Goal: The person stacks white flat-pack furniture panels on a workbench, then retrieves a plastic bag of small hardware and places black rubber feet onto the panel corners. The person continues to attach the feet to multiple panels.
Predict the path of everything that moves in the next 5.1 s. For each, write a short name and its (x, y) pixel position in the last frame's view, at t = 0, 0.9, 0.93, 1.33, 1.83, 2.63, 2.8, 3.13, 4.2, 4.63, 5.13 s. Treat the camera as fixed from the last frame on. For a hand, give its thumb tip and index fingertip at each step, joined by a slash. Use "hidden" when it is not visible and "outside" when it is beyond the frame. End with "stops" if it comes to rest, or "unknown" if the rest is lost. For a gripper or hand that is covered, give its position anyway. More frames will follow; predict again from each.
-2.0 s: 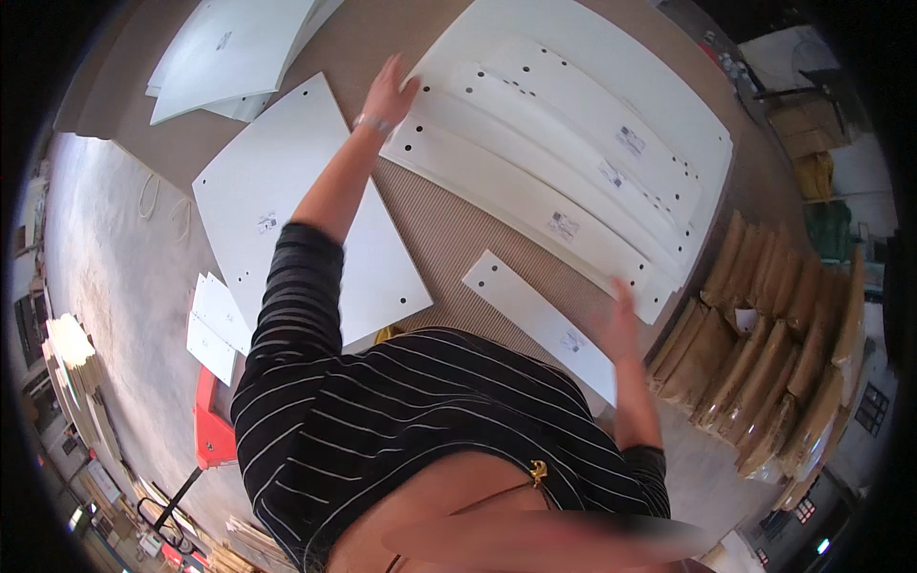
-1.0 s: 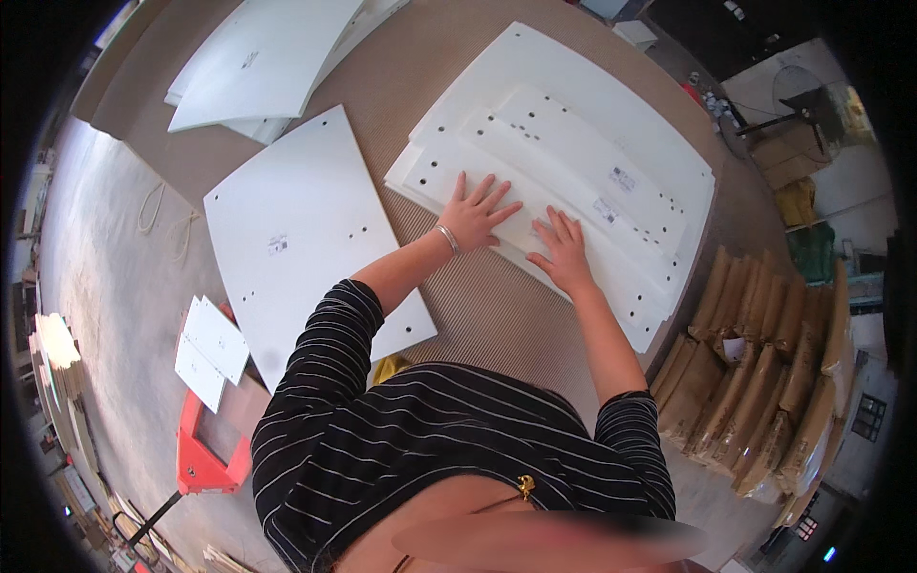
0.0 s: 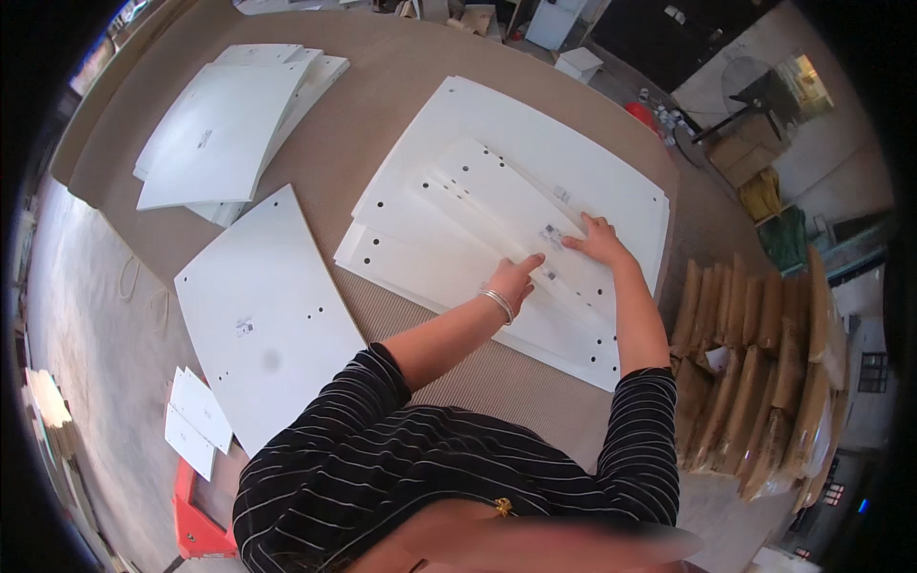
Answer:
bundle of narrow white boards: (523, 244) (560, 350) (561, 352) (551, 422) (526, 448) (514, 450) (524, 428) (513, 434) stops
large white panel: (268, 315) (268, 315) (268, 315) (268, 315) (268, 315) (268, 315) (268, 315) (294, 318) (304, 359) (342, 322) (511, 238)
left hand: (539, 262)/(513, 260) (526, 383)/(512, 356) (523, 388)/(509, 360) (498, 451)/(490, 412) (489, 447)/(492, 410) (439, 412)/(436, 383) (340, 388)/(320, 368) (261, 389)/(254, 390) (249, 421)/(261, 421) (278, 417)/(291, 404) (433, 297)/(423, 280)
right hand: (563, 246)/(586, 216) (555, 387)/(585, 384) (555, 390)/(581, 384) (528, 460)/(553, 448) (497, 467)/(518, 466) (509, 446)/(526, 440) (519, 442)/(529, 437) (471, 436)/(477, 426) (377, 448)/(382, 419) (436, 420)/(433, 389) (627, 282)/(609, 276)

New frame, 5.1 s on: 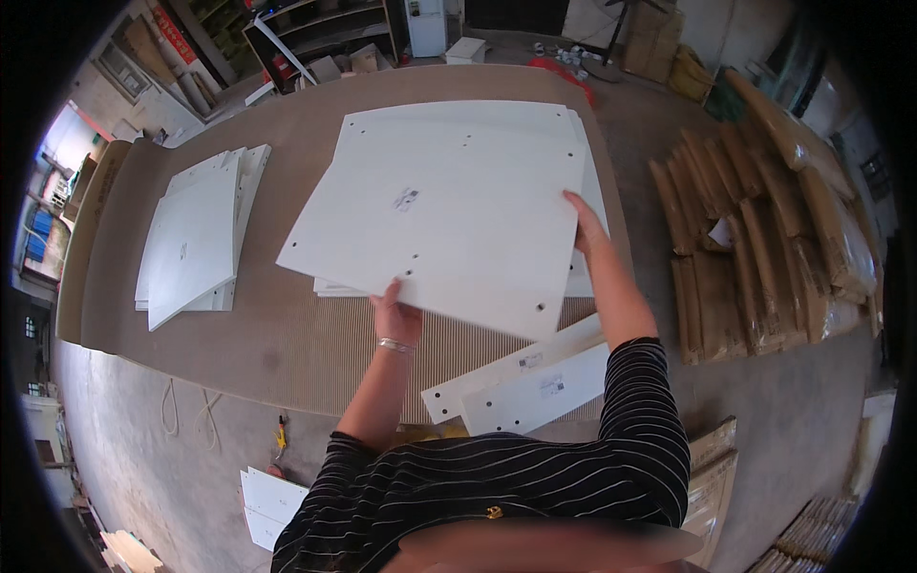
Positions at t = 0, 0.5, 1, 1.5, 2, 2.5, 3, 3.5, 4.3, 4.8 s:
large white panel: (444, 208) (450, 183) (443, 183) (441, 170) stops
left hand: (397, 280)/(388, 274) (437, 274)/(430, 272) (431, 283)/(418, 259) (388, 528)/(376, 522) (417, 501)/(417, 498) (399, 520)/(400, 518) (371, 502)/(373, 500) (319, 526)/(325, 527) (280, 512)/(285, 512) (254, 468)/(257, 468)
right hand: (563, 190)/(550, 196) (553, 175)/(565, 158) (501, 186)/(496, 158) (451, 248)/(440, 201) (453, 246)/(443, 193) (440, 264)/(435, 205) (445, 266)/(436, 211) (421, 246)/(440, 198) unknown

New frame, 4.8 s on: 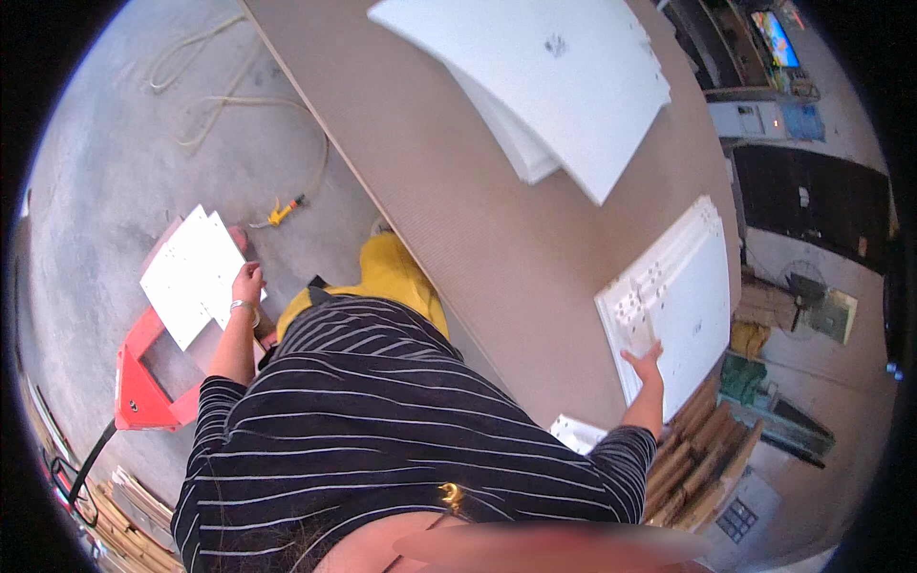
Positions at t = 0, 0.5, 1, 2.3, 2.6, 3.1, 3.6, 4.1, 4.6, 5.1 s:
medium white panel: (552, 64) (535, 65) (502, 90) (505, 6) (514, 7) (595, 69) stops
left hand: (258, 268)/(258, 265) (416, 62)/(411, 70) (383, 61)/(379, 64) outside outside (443, 247)/(437, 232) (381, 359)/(375, 356) (295, 379)/(294, 376) (314, 327)/(314, 323) (271, 306)/(257, 314)
right hand: (621, 353)/(656, 340) (609, 187)/(596, 186) (540, 253)/(527, 261) (535, 141)/(566, 141) (543, 134)/(570, 136) (622, 145)/(626, 146) (400, 236)/(390, 222) (396, 285)/(398, 280) (390, 275)/(393, 276) (382, 263)/(388, 259)

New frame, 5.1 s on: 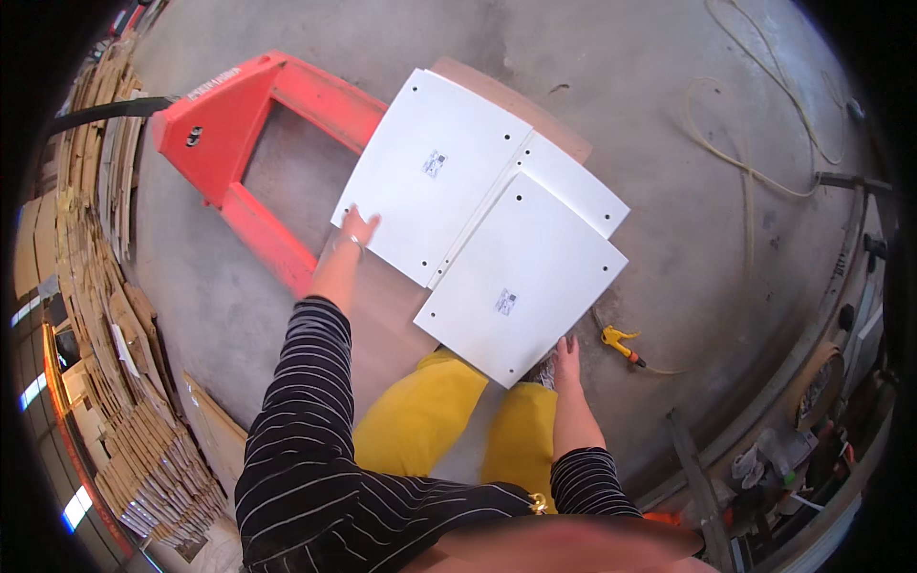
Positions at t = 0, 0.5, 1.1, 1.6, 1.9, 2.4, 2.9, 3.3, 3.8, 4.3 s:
small white panel with four holes: (431, 172) (422, 173) (457, 196) (702, 526) hidden outside outside hidden hidden hidden
small white panel with four holes: (519, 282) (520, 246) (558, 275) (657, 430) outside outside outside hidden hidden hidden
large white panel: (566, 179) (566, 179) (502, 250) (588, 382) outside outside outside outside outside outside
left hand: (382, 218)/(354, 205) (377, 162)/(360, 167) (393, 203)/(388, 218) (359, 293)/(368, 293) (437, 482)/(434, 420) outside outside/(591, 547) unknown
right hand: (560, 337)/(565, 333) (600, 290)/(592, 288) (623, 309)/(610, 309) (666, 398)/(653, 400) outside/(658, 557) outside outside outside outside unknown

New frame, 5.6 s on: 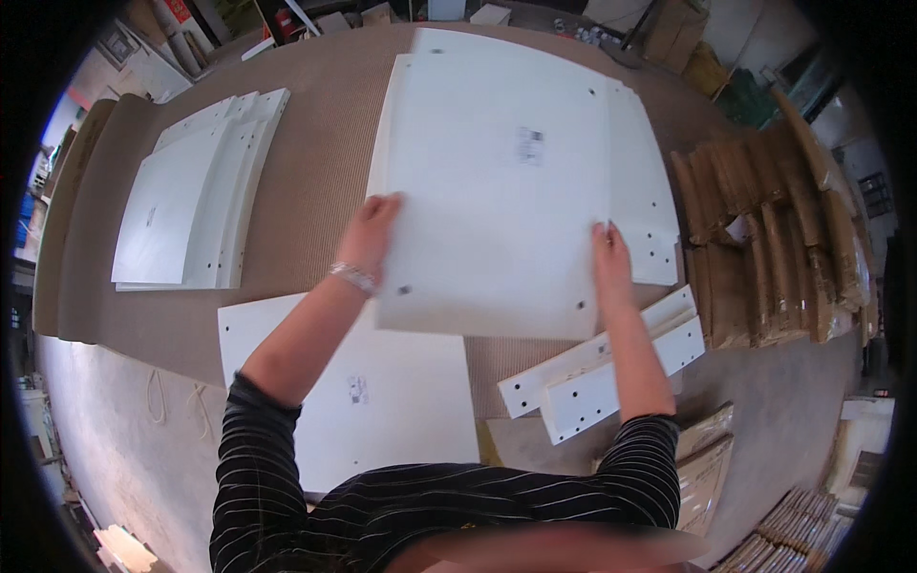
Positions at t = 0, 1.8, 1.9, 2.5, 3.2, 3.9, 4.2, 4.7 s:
large white panel: (635, 165) (635, 165) (635, 165) (635, 165) (486, 232) (462, 332) (466, 374) (464, 426)
small white panel with four holes: (502, 179) (412, 205) (410, 207) (420, 186) (432, 143) stops
small white panel with four holes: hidden (571, 226) (570, 227) (608, 149) (612, 140) stops
left hand: (391, 195)/(395, 205) (333, 213)/(332, 234) (332, 219)/(329, 240) (343, 192)/(330, 206) (340, 179)/(349, 200) (316, 323)/(321, 313) (306, 362)/(315, 355) (279, 424)/(300, 420)
right hand: (594, 230)/(597, 224) (632, 270)/(633, 270) (632, 275)/(631, 274) (660, 173)/(667, 173) (632, 267)/(636, 268) (653, 380)/(659, 375) (686, 410)/(687, 410) (753, 430)/(748, 425)

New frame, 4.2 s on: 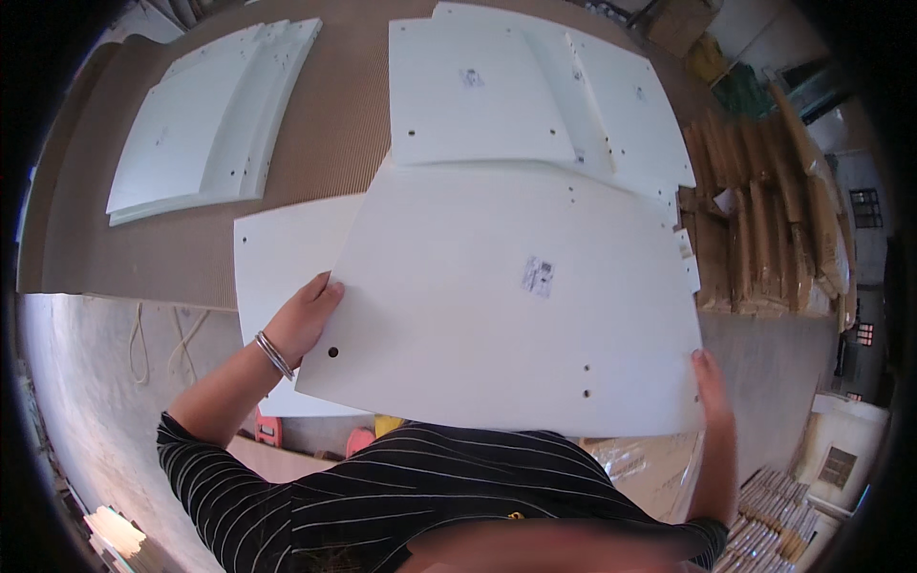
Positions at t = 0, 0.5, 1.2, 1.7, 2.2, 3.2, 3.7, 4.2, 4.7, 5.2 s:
large white panel: (519, 294) (535, 336) (530, 105) (517, 106) (542, 97) (547, 92) stops
small white panel with four holes: (632, 109) (632, 109) (653, 125) (665, 135) hidden hidden hidden hidden hidden hidden
large white panel: (291, 272) (291, 272) (291, 272) (291, 272) (291, 272) (291, 272) (291, 272) (291, 272) (310, 322) (155, 390)
left hand: (342, 283)/(344, 279) (328, 345)/(342, 345) (405, 113)/(381, 116) (425, 76)/(397, 84) (452, 56)/(431, 61) (446, 158)/(435, 98) (457, 152)/(444, 96) (465, 137)/(445, 88) (264, 338)/(267, 351) (192, 341)/(210, 346)
right hand: (696, 352)/(693, 355) (761, 367)/(753, 367) (657, 151)/(670, 153) (669, 146)/(676, 153) (669, 155)/(674, 157) (671, 174)/(669, 164) (567, 181)/(585, 140) (566, 157)/(576, 128) (518, 325)/(521, 329) (481, 315)/(485, 311)

